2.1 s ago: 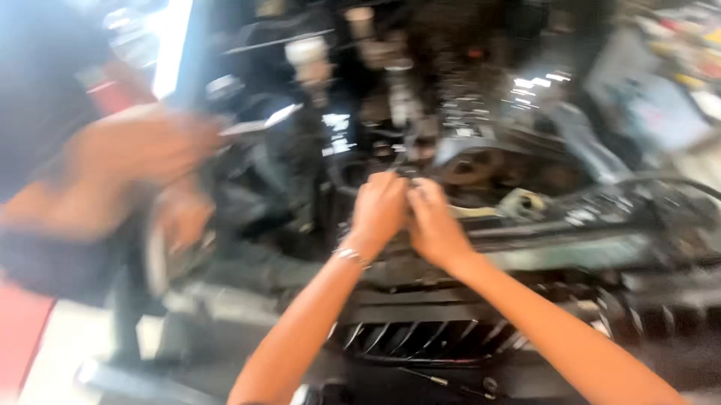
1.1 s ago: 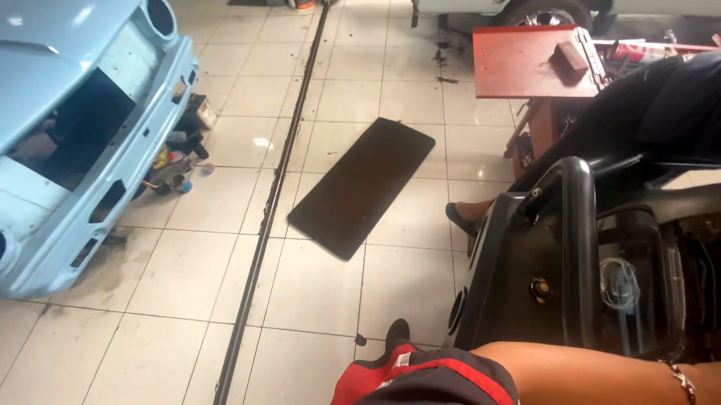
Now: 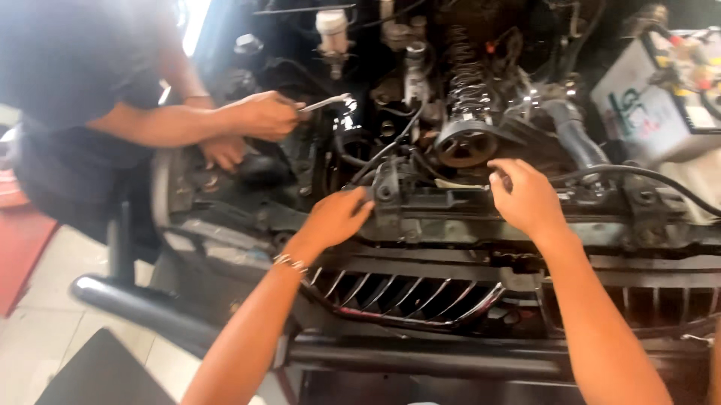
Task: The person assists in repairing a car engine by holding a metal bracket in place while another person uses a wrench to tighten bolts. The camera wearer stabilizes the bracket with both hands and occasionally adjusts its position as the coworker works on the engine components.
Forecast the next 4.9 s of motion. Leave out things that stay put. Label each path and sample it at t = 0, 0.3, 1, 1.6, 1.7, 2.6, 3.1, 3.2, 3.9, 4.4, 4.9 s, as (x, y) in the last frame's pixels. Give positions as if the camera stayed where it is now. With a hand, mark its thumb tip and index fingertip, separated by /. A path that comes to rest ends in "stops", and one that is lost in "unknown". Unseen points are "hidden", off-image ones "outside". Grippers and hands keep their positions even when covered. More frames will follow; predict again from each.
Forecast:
left hand: (370, 205)/(359, 203) (362, 199)/(357, 200) (372, 209)/(371, 207) (371, 210)/(371, 207) (371, 210)/(371, 207) (372, 211)/(372, 207) (372, 210)/(373, 206) (374, 204)/(375, 199) (425, 185)/(422, 179) (394, 175)/(391, 168) (374, 194)/(362, 172)
right hand: (493, 178)/(491, 165) (531, 167)/(529, 158) (535, 168)/(533, 158) (519, 173)/(517, 160) (519, 173)/(517, 160) (519, 170)/(518, 161) (520, 168)/(520, 160) (519, 169)/(520, 158) (448, 192)/(447, 175) (450, 193)/(446, 178) (434, 216)/(428, 185)

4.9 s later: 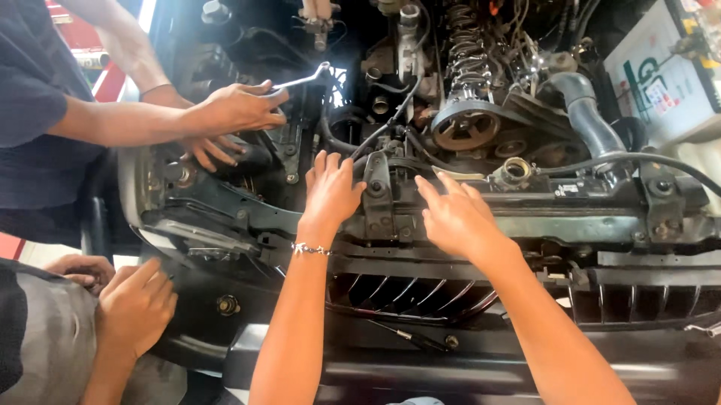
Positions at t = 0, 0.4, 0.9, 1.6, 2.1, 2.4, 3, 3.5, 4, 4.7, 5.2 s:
left hand: (363, 185)/(348, 160) (346, 197)/(335, 171) (345, 195)/(331, 170) (386, 198)/(385, 172) (381, 201)/(377, 178) (381, 199)/(377, 179) (376, 196)/(378, 183) (375, 194)/(379, 180) (378, 193)/(379, 182) (402, 199)/(394, 161) (402, 199)/(395, 159)
right hand: (428, 211)/(422, 176) (410, 215)/(401, 172) (413, 228)/(400, 173) (405, 233)/(396, 185) (400, 235)/(395, 186) (398, 236)/(393, 188) (395, 239)/(389, 191) (393, 239)/(387, 192) (393, 239)/(389, 192) (431, 198)/(442, 163) (429, 199)/(440, 172)

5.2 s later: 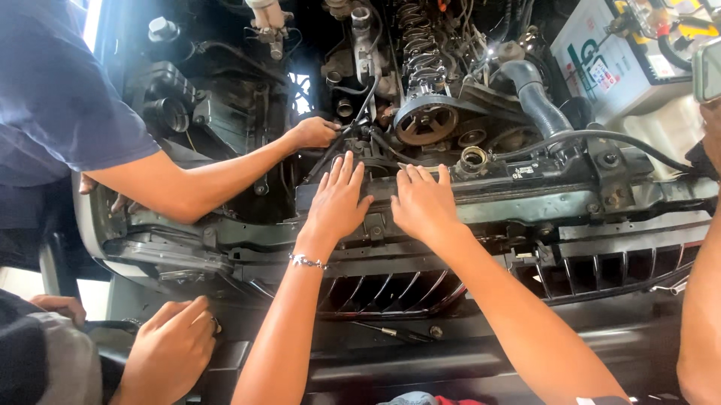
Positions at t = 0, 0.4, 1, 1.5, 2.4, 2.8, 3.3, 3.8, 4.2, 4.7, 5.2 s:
left hand: (370, 201)/(359, 162) (370, 200)/(359, 162) (371, 201)/(360, 164) (370, 201)/(359, 164) (370, 201)/(358, 164) (368, 181)/(359, 154) (380, 140)/(385, 133) (401, 149)/(403, 146) (405, 153)/(410, 149) (397, 183)/(389, 156) (364, 201)/(357, 164)

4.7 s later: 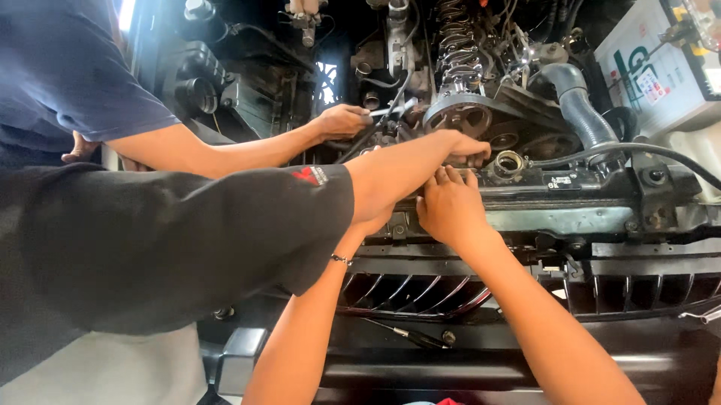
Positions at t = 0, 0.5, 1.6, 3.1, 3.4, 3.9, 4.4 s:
left hand: (419, 175)/(414, 147) (386, 191)/(382, 154) (497, 133)/(519, 129) (469, 161)/(475, 167) (435, 176)/(440, 168) (444, 178)/(446, 180) (405, 196)/(401, 145)
right hand: (421, 200)/(431, 170) (419, 202)/(427, 170) (435, 206)/(434, 158) (432, 209)/(433, 160) stops

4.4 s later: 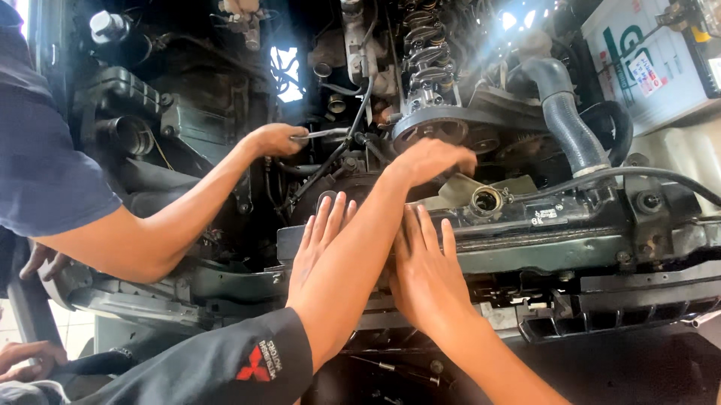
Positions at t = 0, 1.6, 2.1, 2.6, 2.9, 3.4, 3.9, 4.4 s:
beige radiator cooling fan: (460, 190) (436, 188) (427, 181) (437, 191) hidden hidden hidden (438, 190)
left hand: (364, 261)/(353, 202) (356, 243)/(353, 194) (352, 163)/(342, 163) (386, 254)/(373, 208) (400, 270)/(396, 218) (399, 263)/(394, 240) (399, 266)/(388, 224) (392, 259)/(391, 210)
right hand: (397, 270)/(399, 215) (424, 178)/(422, 167) (432, 177)/(433, 164) (412, 180)/(414, 176) (405, 241)/(407, 224) (419, 259)/(420, 235) (415, 266)/(419, 225) (408, 266)/(415, 223)

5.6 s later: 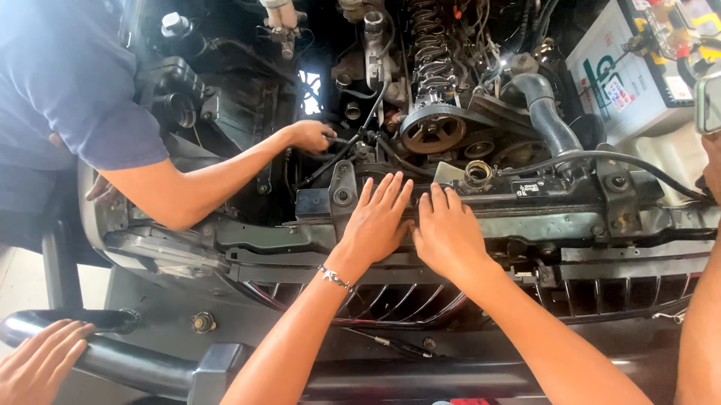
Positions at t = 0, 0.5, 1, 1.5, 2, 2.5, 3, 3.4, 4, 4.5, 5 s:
right hand: (416, 228)/(428, 195) (415, 229)/(427, 195) (417, 231)/(428, 196) (418, 233)/(428, 195) (417, 231)/(428, 195) (418, 232)/(429, 195) (418, 232)/(429, 195) (418, 233)/(428, 195) (418, 235)/(424, 197) (413, 244)/(417, 222) (411, 244)/(414, 223)

